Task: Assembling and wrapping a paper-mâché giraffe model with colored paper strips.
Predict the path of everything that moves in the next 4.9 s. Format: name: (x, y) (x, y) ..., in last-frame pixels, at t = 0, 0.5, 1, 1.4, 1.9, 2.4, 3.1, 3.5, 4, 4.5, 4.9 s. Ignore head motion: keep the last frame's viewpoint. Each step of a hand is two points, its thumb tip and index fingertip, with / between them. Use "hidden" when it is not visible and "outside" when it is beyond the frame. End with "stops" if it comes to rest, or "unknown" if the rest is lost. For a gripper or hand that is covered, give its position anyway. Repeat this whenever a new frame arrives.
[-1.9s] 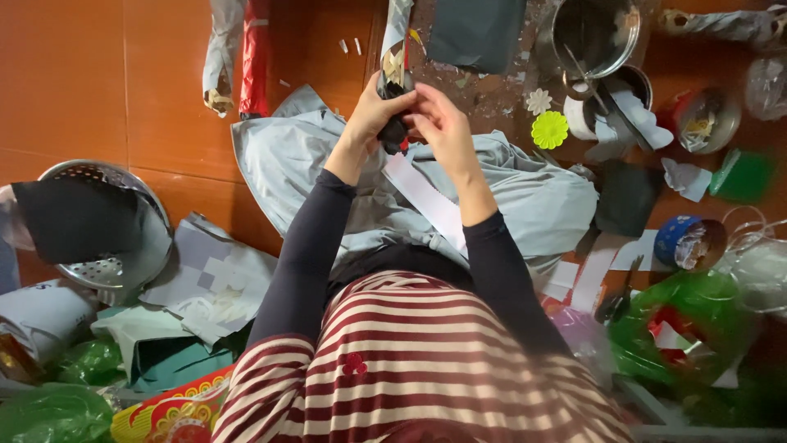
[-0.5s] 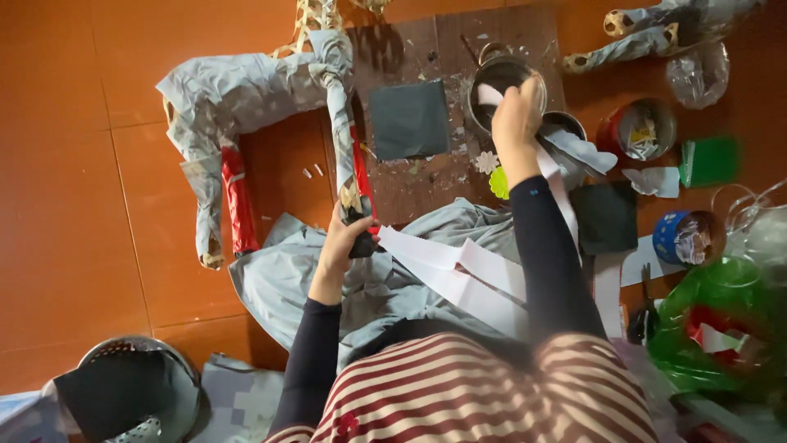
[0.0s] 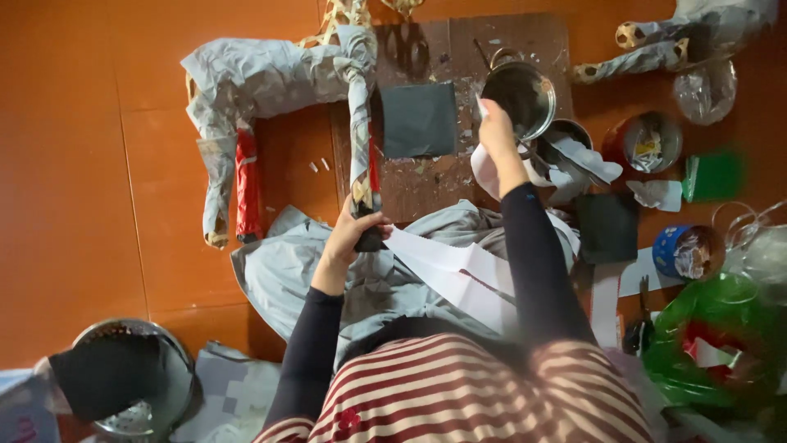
paper-mâché giraffe model: (285, 76) (354, 147) (358, 152) (358, 152) (358, 152) (358, 152) (361, 153) (365, 146) (365, 140) (361, 140) (365, 113)
red paper strip with white back: (489, 170) (472, 215) (451, 209) (452, 210) (458, 206) (456, 202) (464, 206) (393, 174) (308, 199) (292, 166) (427, 168)
left hand: (379, 214)/(367, 193) (339, 186)/(354, 182) (340, 218)/(346, 222) (342, 217)/(346, 221) (345, 213)/(352, 216) (370, 215)/(347, 198) (378, 219)/(366, 208) (361, 218)/(358, 200) (294, 203)/(257, 193) (317, 174)/(309, 166) (402, 206)/(390, 169)
right hand: (488, 114)/(484, 98) (379, 216)/(373, 192) (369, 242)/(351, 221) (397, 219)/(386, 236) (388, 216)/(384, 212) (389, 216)/(385, 213) (379, 206)/(375, 201) (360, 203)/(355, 206) (359, 207)/(354, 201) (351, 212)/(355, 195) (408, 194)/(398, 183)

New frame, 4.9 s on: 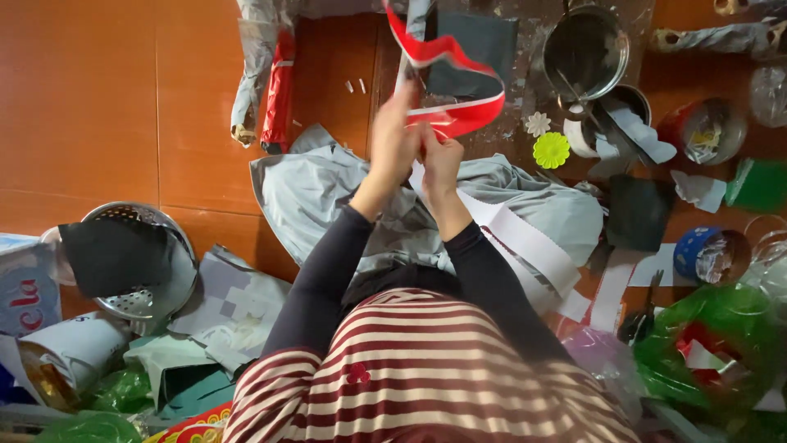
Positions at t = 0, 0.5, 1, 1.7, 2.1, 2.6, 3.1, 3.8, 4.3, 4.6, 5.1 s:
paper-mâché giraffe model: (416, 27) (340, 1) outside outside outside (339, 2) outside outside outside stops
red paper strip with white back: (473, 105) (436, 67) (397, 98) (387, 124) (452, 18) (407, 120) (448, 119) (370, 83) (448, 93) (433, 97) (401, 121)
left hand: (438, 142)/(435, 97) (411, 142)/(387, 110) (408, 123)/(375, 76) (382, 121)/(384, 130) (434, 62)/(437, 45) (411, 122)/(392, 100) (414, 132)/(394, 109) (374, 69)/(331, 27) (401, 86)/(377, 51) (415, 108)/(394, 80) (421, 146)/(389, 84)
right hand: (445, 131)/(436, 118) (413, 137)/(407, 152) (397, 116)/(392, 113) (393, 118)/(389, 112) (394, 127)/(404, 114) (422, 118)/(417, 122) (441, 128)/(429, 134) (406, 90)/(391, 90) (433, 91)/(427, 107) (422, 102)/(419, 123) (396, 75)/(389, 80)

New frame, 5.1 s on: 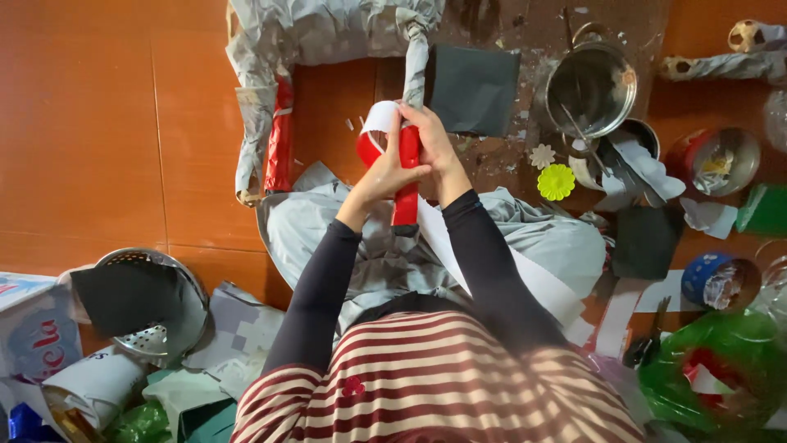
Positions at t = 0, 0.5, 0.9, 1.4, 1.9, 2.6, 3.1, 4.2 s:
paper-mâché giraffe model: (334, 30) (330, 26) (328, 22) (324, 19) (317, 15) (321, 25) (318, 23) (321, 35)
red paper strip with white back: (403, 148) (405, 163) (412, 113) (405, 151) (405, 162) (394, 164) (395, 165) (403, 156)
thin glue brush: (577, 128) (577, 128) (577, 128) (577, 128) (577, 128) (519, 148) (426, 129) (616, 98)
left hand: (423, 170)/(391, 114) (429, 86)/(414, 34) (417, 109)/(396, 88) (430, 142)/(396, 78) (408, 69)/(414, 52) (397, 69)/(400, 54) (400, 101)/(404, 52) (401, 81)/(406, 71)
right hand: (398, 106)/(391, 111) (419, 104)/(418, 95) (431, 115)/(428, 117) (409, 75)/(392, 80) (505, 116)/(513, 102) (513, 164)/(507, 157) (453, 152)/(447, 136) (428, 106)/(427, 109)

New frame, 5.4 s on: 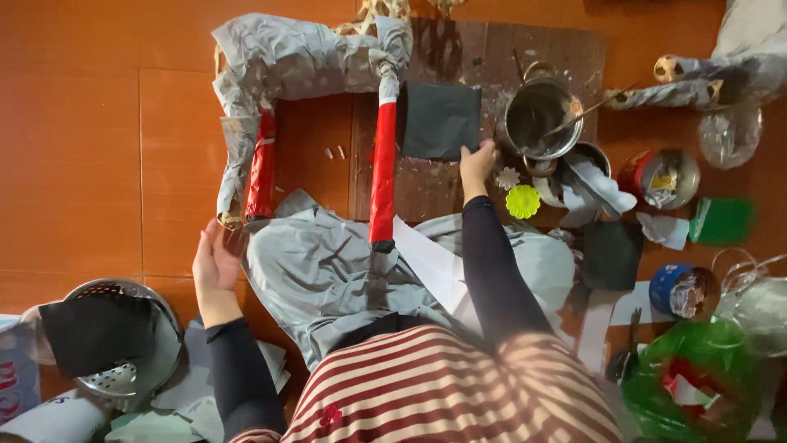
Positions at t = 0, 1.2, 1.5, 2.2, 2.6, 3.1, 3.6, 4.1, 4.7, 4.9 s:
paper-mâché giraffe model: (307, 59) (371, 132) (371, 132) (371, 132) (371, 132) (371, 132) (369, 122) (373, 131) (389, 61) (389, 61)
dark gray paper square: (441, 121) (451, 204) (454, 221) (404, 218) (390, 179) (383, 174) (387, 177) (392, 180) (400, 225) (403, 241)
left hand: (209, 227)/(224, 214) (397, 227)/(403, 219) (418, 230)/(421, 219) (383, 218)/(395, 217) (362, 188)/(387, 185) (380, 194)/(380, 176) (379, 183)/(390, 177) (388, 163)/(387, 154) (359, 200)/(378, 201) (374, 217)/(388, 209)
right hand: (468, 142)/(492, 140) (490, 199)/(485, 191) (488, 223)/(480, 216) (446, 196)/(449, 185) (427, 202)/(406, 185) (393, 171)/(401, 172) (391, 174)/(400, 174) (398, 163)/(403, 163) (451, 200)/(444, 189) (421, 241)/(425, 218)

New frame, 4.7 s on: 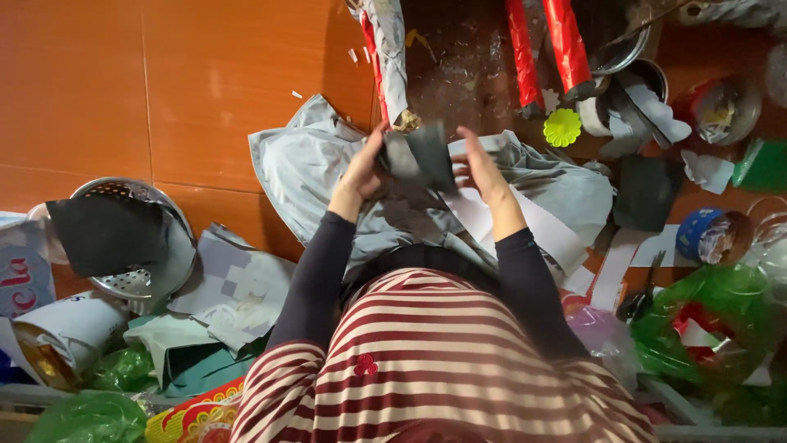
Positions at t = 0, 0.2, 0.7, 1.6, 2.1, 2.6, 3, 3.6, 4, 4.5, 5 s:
dark gray paper square: (418, 158) (423, 176) (468, 130) (575, 174) stops
clear plastic bag of pink and gold papers: (600, 335) (600, 335) (600, 335) (570, 341) (567, 331) (552, 319) (554, 319) (635, 345) (628, 342) (665, 368) (665, 368)
bundle of white joss paper: hidden hidden hidden hidden hidden hidden hidden (583, 325) (585, 323) (585, 296) (569, 318)
left hand: (372, 126)/(393, 127) (389, 147)/(405, 138) (406, 216)/(416, 224) (376, 187)/(374, 202) (378, 180)/(377, 189) (381, 178)/(381, 188) (385, 177)/(385, 189) (396, 185)/(396, 195) (388, 182)/(390, 185) (391, 188)/(390, 198) (390, 194)/(388, 205)
right hand: (479, 130)/(471, 117) (439, 176)/(446, 150) (464, 141)/(496, 121) (546, 325)/(552, 324) (535, 269)/(549, 278) (539, 327)/(541, 327) (533, 320)/(548, 329) (594, 327)/(596, 324) (589, 342)/(588, 340) (604, 321)/(609, 321) (583, 334)/(583, 341)

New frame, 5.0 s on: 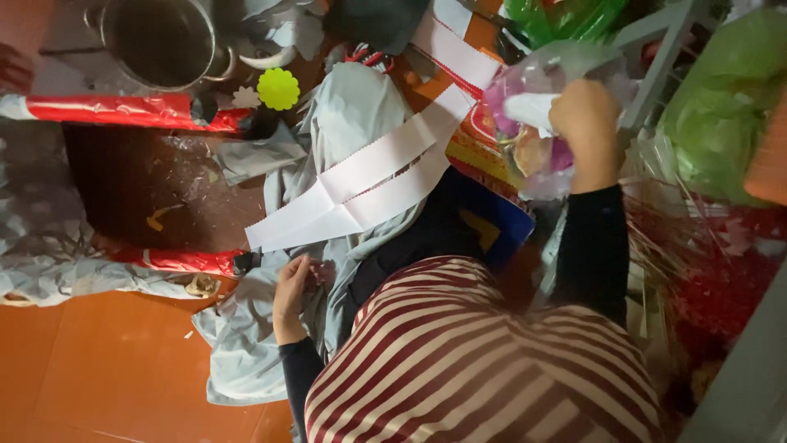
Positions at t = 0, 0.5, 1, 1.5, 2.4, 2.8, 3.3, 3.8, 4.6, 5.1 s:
bundle of white joss paper: (534, 111) (270, 159) (258, 176) (249, 172) (273, 171) (297, 187) (294, 185) (280, 151) (311, 159) (429, 37)
left hand: (304, 256)/(317, 259) (294, 194)/(273, 157) (294, 189)/(256, 160) (289, 198)/(243, 174) (309, 195)/(269, 173) (305, 217)/(279, 177) (284, 191)/(300, 170) (290, 167)/(287, 147) (286, 193)/(296, 183) (285, 196)/(302, 179)
right hand: (560, 105)/(572, 104) (334, 177)/(323, 161) (264, 191)/(257, 188) (302, 180)/(304, 174) (289, 194)/(282, 191) (320, 180)/(320, 180) (544, 21)/(545, 12) (303, 182)/(281, 111) (327, 135)/(301, 120) (420, 48)/(422, 18)

